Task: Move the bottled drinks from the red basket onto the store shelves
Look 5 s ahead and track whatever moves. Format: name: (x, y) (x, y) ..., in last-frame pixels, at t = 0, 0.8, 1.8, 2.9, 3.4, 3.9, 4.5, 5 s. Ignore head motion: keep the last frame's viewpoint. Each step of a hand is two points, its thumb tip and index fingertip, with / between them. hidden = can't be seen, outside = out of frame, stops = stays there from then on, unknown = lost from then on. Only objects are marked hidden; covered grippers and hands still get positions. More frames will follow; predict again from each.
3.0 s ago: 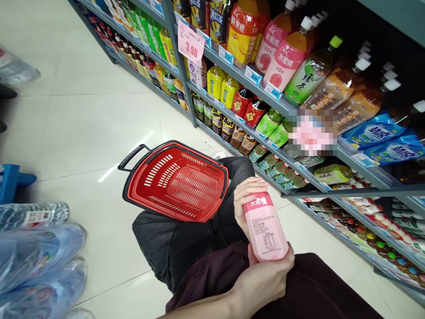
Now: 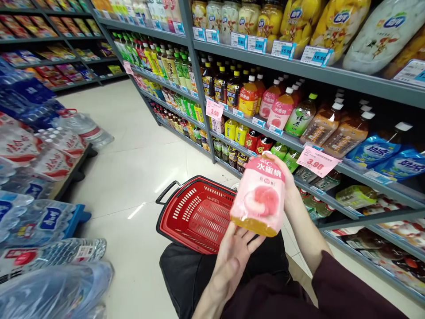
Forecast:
pink peach drink bottle: (260, 193) (258, 198) (248, 224) (255, 218) (254, 218) (254, 218) (252, 221) (253, 262)
left hand: (237, 267)/(246, 209) (243, 243)/(248, 214) (251, 246)/(270, 244) (248, 243)/(275, 238) (249, 243)/(274, 241) (248, 243)/(274, 240) (245, 236)/(269, 236) (223, 229)/(233, 220)
right hand: (263, 154)/(260, 161) (256, 159)/(253, 163) (245, 177)/(238, 188) (248, 173)/(246, 182) (248, 173)/(246, 182) (247, 173)/(245, 183) (245, 189)/(243, 195) (249, 287)/(239, 278)

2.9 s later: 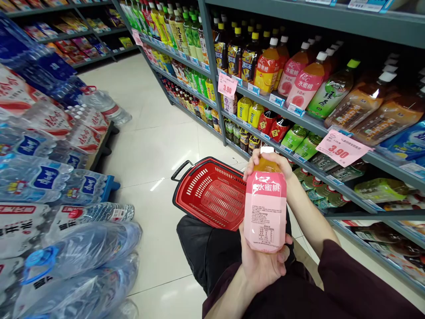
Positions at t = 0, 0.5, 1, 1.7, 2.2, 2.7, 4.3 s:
pink peach drink bottle: (266, 203) (265, 203) (265, 203) (262, 206) (261, 244) (247, 226) (275, 231)
left hand: (256, 225)/(285, 224) (258, 226)/(284, 226) (256, 225)/(284, 225) (254, 218)/(278, 221) (231, 209)/(242, 201) unknown
right hand: (262, 154)/(258, 164) (262, 154)/(258, 164) (260, 155)/(257, 165) (258, 172)/(255, 178) (258, 273)/(248, 262) (287, 239)/(260, 171) (301, 203)/(273, 194)

